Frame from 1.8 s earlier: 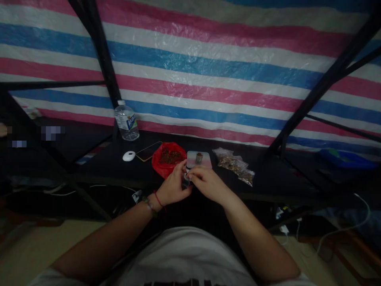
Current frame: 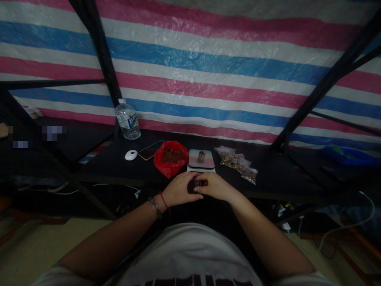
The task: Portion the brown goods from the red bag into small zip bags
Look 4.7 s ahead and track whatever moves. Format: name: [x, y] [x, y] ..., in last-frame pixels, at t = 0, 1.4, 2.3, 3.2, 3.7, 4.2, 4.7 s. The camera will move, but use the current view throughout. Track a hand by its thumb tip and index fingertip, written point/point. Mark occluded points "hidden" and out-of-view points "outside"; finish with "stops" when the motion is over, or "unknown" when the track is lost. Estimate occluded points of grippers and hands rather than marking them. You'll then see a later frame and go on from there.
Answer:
small clear zip bag: [195, 185] [187, 174] [192, 177] [180, 184] [182, 194] [195, 175] [195, 177]
portion of brown goods: [201, 156] [201, 167] [196, 172] hidden hidden hidden hidden
left hand: [202, 199]/[202, 177] [195, 180]/[191, 171] [197, 185]/[196, 171] [185, 171]/[191, 169] [187, 177]/[196, 183] [198, 183]/[197, 181] [198, 182]/[198, 176]
right hand: [196, 190]/[193, 188] [196, 173]/[196, 160] [198, 178]/[191, 165] [201, 160]/[203, 149] [192, 187]/[190, 187] [203, 169]/[204, 171] [202, 172]/[202, 172]

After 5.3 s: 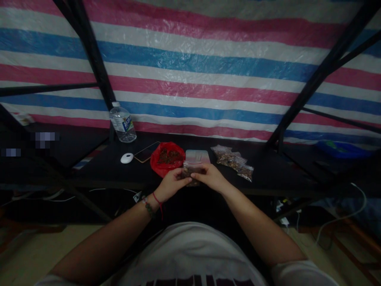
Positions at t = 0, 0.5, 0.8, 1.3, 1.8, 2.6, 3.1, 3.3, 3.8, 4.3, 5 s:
small clear zip bag: [192, 173] [193, 177] [189, 177] [189, 174] [189, 178] [188, 181] [189, 181] [188, 176] [189, 175] [240, 142] [246, 159]
left hand: [193, 179]/[193, 173] [188, 173]/[186, 170] [186, 171]/[185, 171] [184, 167]/[183, 169] [186, 173]/[185, 174] [187, 174]/[187, 175] [188, 175]/[186, 178] [182, 168]/[179, 171] [184, 171]/[184, 171] [172, 162]/[174, 161] [154, 166]/[160, 166]
right hand: [191, 176]/[188, 170] [193, 169]/[192, 170] [193, 170]/[194, 170] [195, 167]/[196, 169] [190, 172]/[191, 173] [189, 174]/[189, 175] [191, 175]/[191, 176] [201, 166]/[202, 167] [187, 183]/[184, 171] [240, 142]/[239, 143] [236, 153]/[243, 150]

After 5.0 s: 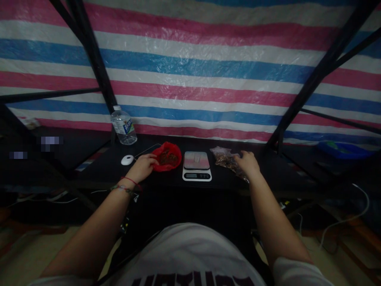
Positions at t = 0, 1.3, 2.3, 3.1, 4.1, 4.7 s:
red plastic bag of brown goods: [166, 157] [159, 160] stops
small clear zip bag: hidden [225, 159] [199, 151] [190, 183] [189, 181] [183, 156]
left hand: [153, 167]/[159, 168] [178, 177]/[170, 180] [187, 173]/[183, 177] [195, 187]/[191, 191] [189, 180]/[189, 186] [174, 159]/[176, 161]
right hand: [235, 155]/[241, 151] [217, 169]/[222, 174] [205, 155]/[208, 151] [185, 180]/[193, 186] [188, 178]/[191, 185] [193, 167]/[196, 156]

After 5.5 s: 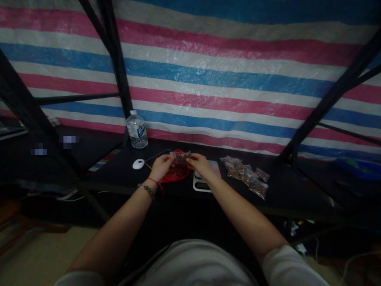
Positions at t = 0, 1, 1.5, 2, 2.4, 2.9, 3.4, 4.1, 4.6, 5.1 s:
small clear zip bag: [180, 159] [178, 164] [184, 156] [201, 171] [207, 188] [213, 182] [212, 201] [233, 182] stops
left hand: [175, 157]/[176, 159] [176, 185]/[180, 190] [187, 168]/[184, 165] [192, 171]/[191, 173] [199, 179]/[197, 182] [203, 184]/[200, 183] [205, 188]/[203, 191] [201, 184]/[202, 184] [200, 185]/[202, 186] [197, 181]/[198, 183]
right hand: [186, 159]/[186, 157] [181, 152]/[178, 154] [195, 149]/[195, 152] [204, 172]/[204, 172] [207, 186]/[204, 183] [214, 184]/[215, 185] [211, 193]/[208, 190] [235, 182]/[235, 171] [232, 169]/[238, 166] [235, 162]/[236, 163]

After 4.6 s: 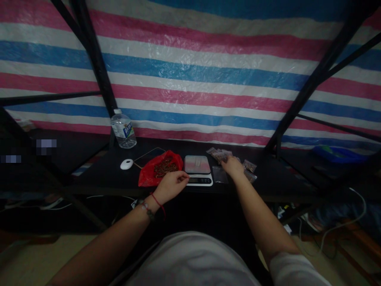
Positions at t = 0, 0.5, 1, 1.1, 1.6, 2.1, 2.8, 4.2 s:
small clear zip bag: [227, 162] [227, 160] [193, 167] [191, 173] [190, 185] [190, 185] [189, 175] [163, 159]
left hand: [189, 180]/[190, 181] [185, 177]/[187, 178] [182, 167]/[183, 167] [184, 169]/[183, 173] [194, 181]/[190, 185] [194, 183]/[191, 188] [181, 173]/[179, 180] [169, 168]/[160, 149]
right hand: [221, 162]/[227, 160] [223, 156]/[225, 157] [200, 162]/[198, 163] [198, 164]/[196, 167] [185, 190]/[191, 189] [191, 187]/[192, 193] [195, 172]/[196, 167] [170, 153]/[168, 156]

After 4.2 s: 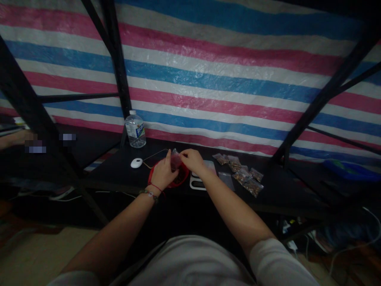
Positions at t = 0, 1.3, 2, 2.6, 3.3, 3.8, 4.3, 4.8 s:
small clear zip bag: [175, 160] [229, 170] [227, 178] stops
small clear zip bag: [242, 176] hidden [244, 175] [199, 169] [200, 179] [199, 191] [197, 190] [194, 173]
left hand: [177, 170]/[170, 150] [194, 179]/[193, 180] [194, 178]/[192, 178] [195, 174]/[193, 176] [198, 179]/[192, 187] [203, 194]/[199, 198] [193, 189]/[192, 196] [188, 174]/[187, 180]
right hand: [180, 155]/[178, 158] [233, 165]/[231, 169] [240, 174]/[240, 173] [208, 163]/[204, 163] [203, 179]/[205, 180] [197, 187]/[199, 195] [198, 190]/[200, 197] [198, 179]/[199, 176]

